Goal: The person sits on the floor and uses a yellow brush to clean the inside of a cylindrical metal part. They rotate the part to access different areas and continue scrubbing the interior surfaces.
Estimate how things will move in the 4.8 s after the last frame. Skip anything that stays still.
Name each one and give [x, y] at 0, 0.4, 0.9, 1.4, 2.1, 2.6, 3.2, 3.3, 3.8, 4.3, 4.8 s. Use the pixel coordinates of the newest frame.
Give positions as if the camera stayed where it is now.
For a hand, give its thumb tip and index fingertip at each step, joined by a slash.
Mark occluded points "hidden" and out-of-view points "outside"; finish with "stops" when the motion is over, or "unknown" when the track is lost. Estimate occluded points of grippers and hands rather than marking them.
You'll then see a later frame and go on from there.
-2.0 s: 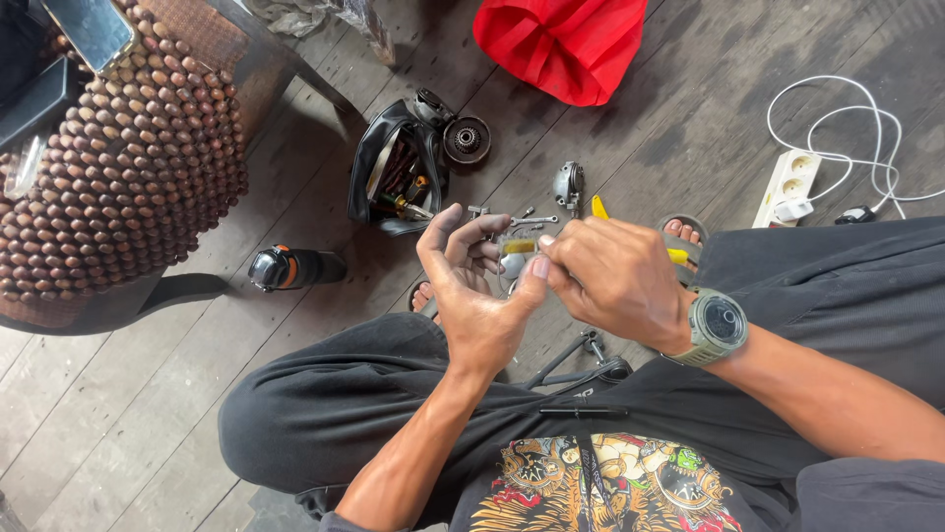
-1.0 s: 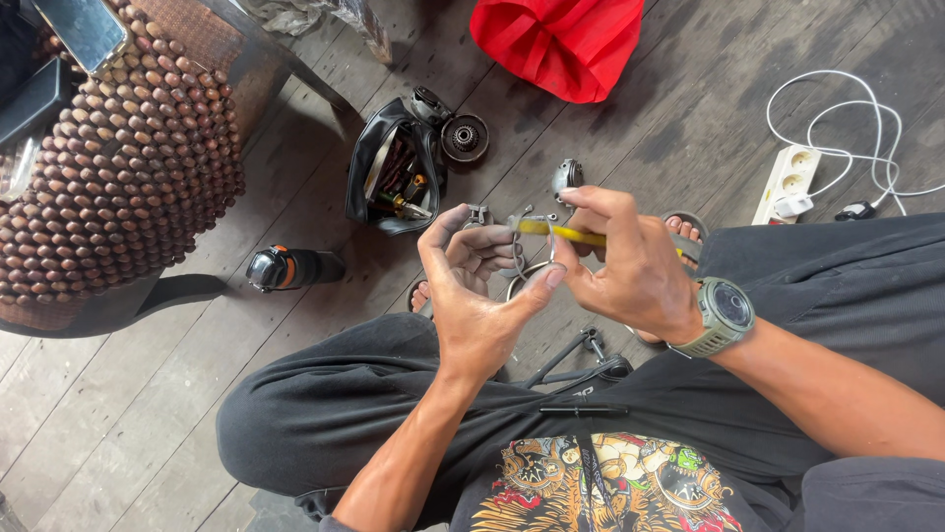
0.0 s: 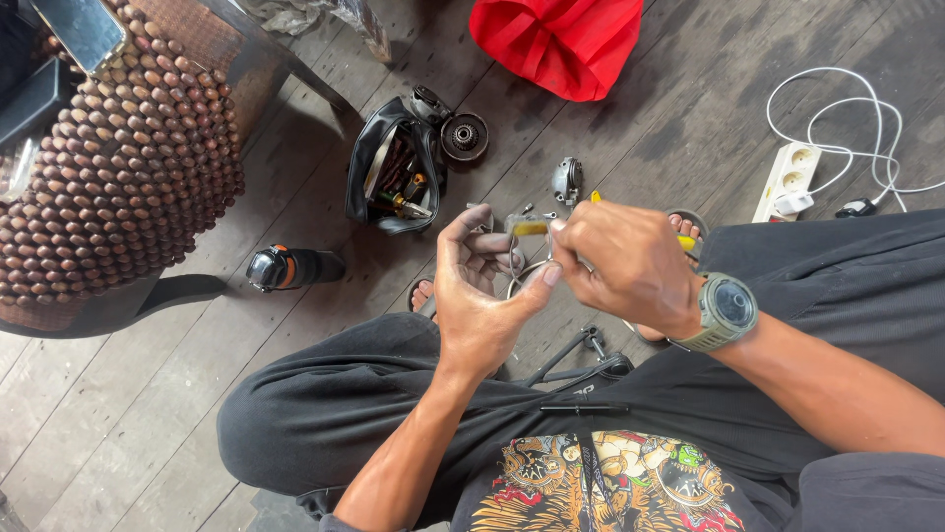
thin metal piston ring: [532, 248] [530, 251] [528, 252] [527, 246] [525, 250] [521, 247] [523, 249] [525, 248] [523, 250] [509, 246] [522, 247]
left hand: [557, 273]/[484, 213] [554, 270]/[478, 207] [560, 273]/[480, 212] [552, 269]/[467, 211] [556, 273]/[463, 211] [550, 270]/[460, 213] [554, 278]/[459, 218] [558, 276]/[460, 215] [556, 276]/[460, 219] [540, 271]/[447, 221] [556, 276]/[462, 224]
right hand: [555, 239]/[571, 257] [547, 250]/[567, 271] [546, 254]/[562, 267] [553, 237]/[570, 249] [546, 246]/[559, 255] [543, 245]/[560, 255] [548, 244]/[562, 254] [545, 242]/[562, 251] [545, 248]/[557, 255] [552, 223]/[566, 237] [538, 241]/[555, 253]

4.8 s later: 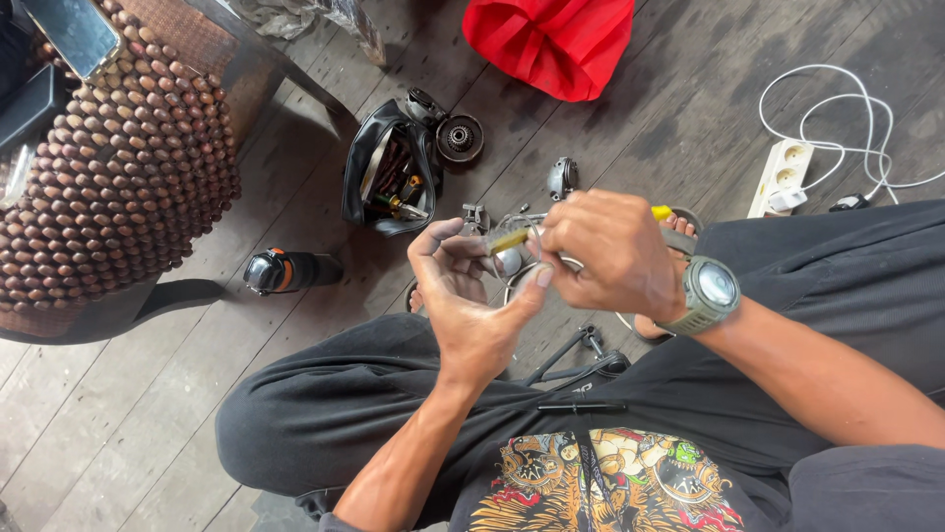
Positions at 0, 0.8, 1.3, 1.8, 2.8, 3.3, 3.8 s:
yellow brush: [521, 236] [522, 239] [535, 214] [518, 232] [543, 184] [551, 240] [555, 252]
thin metal piston ring: [517, 247] [509, 248] [499, 243] [510, 245] [494, 220] [459, 207] [478, 199]
left hand: [551, 275]/[456, 224] [543, 271]/[450, 225] [530, 265]/[443, 227] [540, 263]/[459, 224] [503, 252]/[457, 209] [442, 229]/[447, 222] [450, 209]/[451, 206]
right hand: [532, 240]/[549, 252] [534, 245]/[549, 252] [544, 218]/[561, 230] [533, 229]/[550, 243] [554, 185]/[567, 190] [563, 246]/[565, 233] [558, 257]/[564, 239]

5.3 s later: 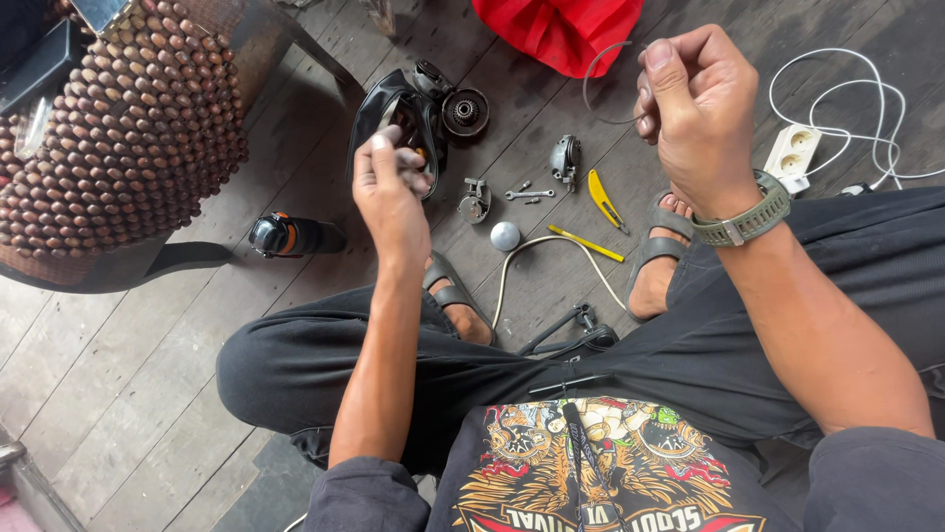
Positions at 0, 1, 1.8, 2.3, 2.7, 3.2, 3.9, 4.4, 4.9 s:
thin metal piston ring: [617, 83] [567, 71] outside outside outside outside outside outside outside
silver cylindrical piston: [505, 236] hidden [500, 109] [448, 146] [479, 133] [479, 63] [465, 12] outside outside
left hand: [378, 143]/[399, 133] [508, 233]/[507, 222] [486, 126]/[457, 8] [439, 131]/outside [527, 143]/[444, 12] [537, 112]/outside [532, 80]/outside [541, 63]/outside [539, 51]/outside
right hand: [652, 44]/[657, 70] [573, 97]/[577, 108] outside outside outside outside/[521, 2] [544, 2]/outside outside outside

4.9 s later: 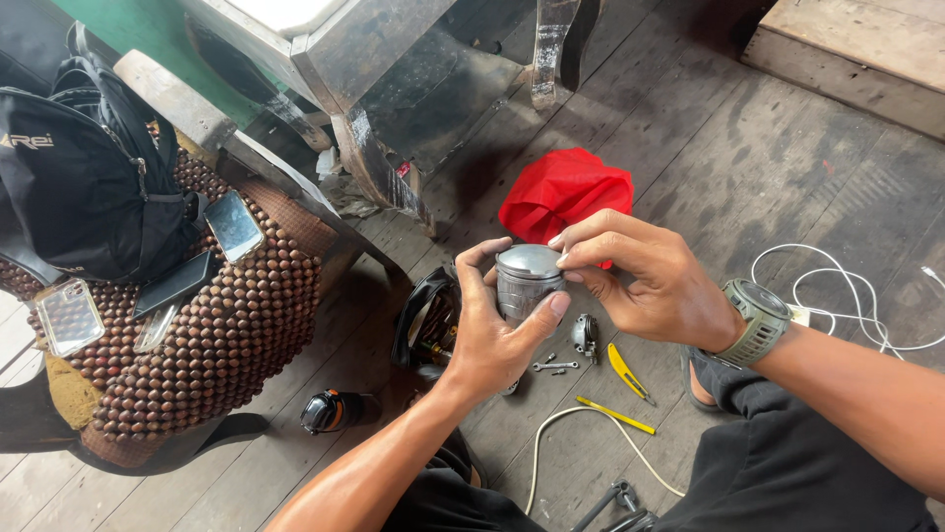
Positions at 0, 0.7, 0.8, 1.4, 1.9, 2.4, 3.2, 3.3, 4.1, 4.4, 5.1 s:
thin metal piston ring: [530, 265] [527, 270] [527, 269] [527, 272] [526, 269] [529, 265] [536, 266] [538, 263] [566, 296] [572, 300] [561, 300]
silver cylindrical piston: [529, 284] [527, 287] [529, 286] [527, 288] [526, 285] [525, 281] [533, 283] [535, 279] [548, 308] [538, 307] [526, 306]
left hand: [563, 305]/[510, 246] [557, 309]/[505, 249] [558, 309]/[506, 249] [566, 308]/[506, 248] [565, 306]/[499, 248] [566, 302]/[499, 247] [572, 308]/[503, 252] [575, 299]/[503, 246] [576, 348]/[516, 268] [567, 342]/[516, 273] [551, 334]/[513, 280]
right hand: [565, 267]/[560, 267] [567, 272]/[555, 275] [565, 272]/[557, 275] [564, 277]/[558, 276] [563, 289]/[550, 270] [551, 284]/[538, 270] [558, 296]/[559, 327] [568, 278]/[574, 283] [600, 329]/[536, 270] [582, 337]/[537, 267] [571, 336]/[540, 271]

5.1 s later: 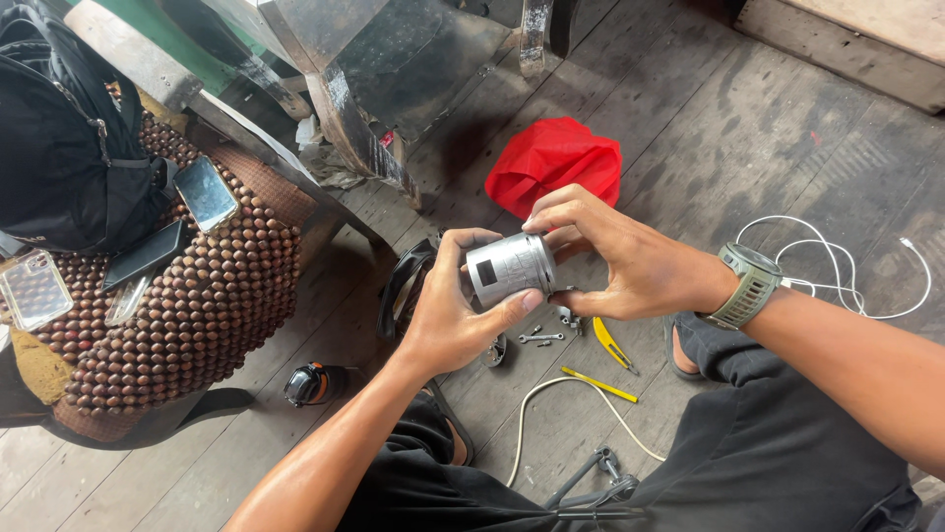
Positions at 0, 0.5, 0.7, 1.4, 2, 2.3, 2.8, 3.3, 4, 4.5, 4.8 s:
thin metal piston ring: [545, 263] [545, 267] [544, 267] [541, 266] [543, 267] [540, 270] [534, 268] [529, 270] [525, 272] [522, 277] [526, 283]
silver cylindrical piston: [509, 270] [510, 272] [509, 272] [505, 271] [506, 270] [503, 275] [504, 282] [502, 286] [498, 289] [499, 295] [501, 303]
left hand: [535, 298]/[496, 244] [536, 299]/[497, 247] [535, 299]/[496, 247] [527, 296]/[491, 244] [531, 297]/[492, 246] [529, 305]/[490, 249] [535, 320]/[505, 233] [536, 317]/[506, 236] [535, 320]/[511, 236] [536, 326]/[509, 242] [540, 333]/[514, 261]
right hand: [555, 300]/[524, 232] [556, 301]/[526, 236] [555, 302]/[530, 241] [551, 299]/[527, 230] [552, 293]/[526, 239] [552, 291]/[521, 248] [552, 289]/[525, 274] [547, 296]/[524, 279] [549, 292]/[523, 284] [545, 297]/[525, 298] [544, 301]/[526, 296]

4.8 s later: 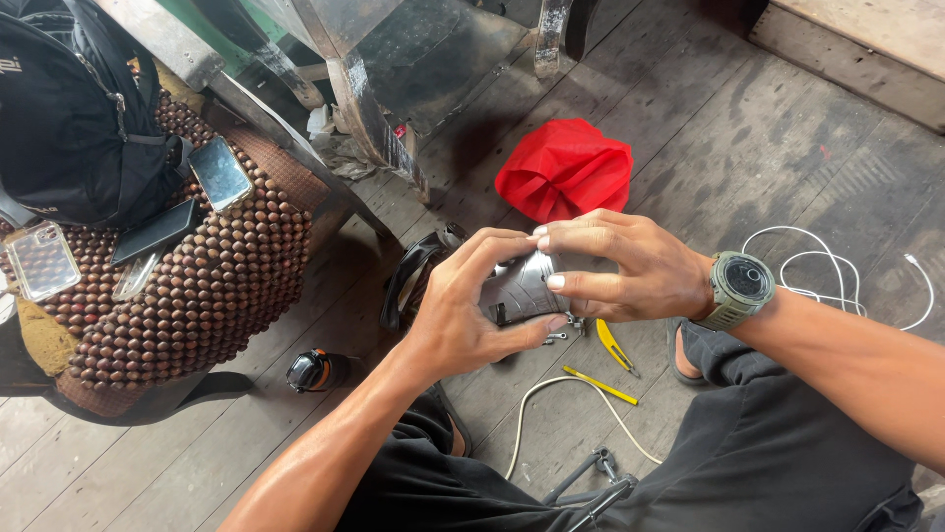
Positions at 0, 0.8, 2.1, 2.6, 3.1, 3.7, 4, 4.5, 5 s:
thin metal piston ring: [546, 269] [571, 290] [562, 285] [564, 290] [562, 290] [553, 277] [553, 280] [555, 285] [554, 291]
silver cylindrical piston: [521, 288] [540, 296] [533, 294] [534, 295] [533, 294] [519, 281] [519, 283] [519, 288] [520, 292]
left hand: [558, 320]/[536, 246] [565, 328]/[545, 248] [563, 316]/[542, 249] [561, 328]/[539, 248] [557, 324]/[539, 251] [541, 303]/[525, 252] [547, 299]/[530, 257] [544, 300]/[533, 265] [544, 306]/[537, 268]
right hand: [563, 289]/[547, 281] [561, 313]/[544, 252] [560, 309]/[548, 258] [565, 311]/[545, 266] [564, 312]/[541, 269] [563, 299]/[541, 251] [562, 304]/[534, 251] [562, 312]/[526, 254] [568, 312]/[525, 262]

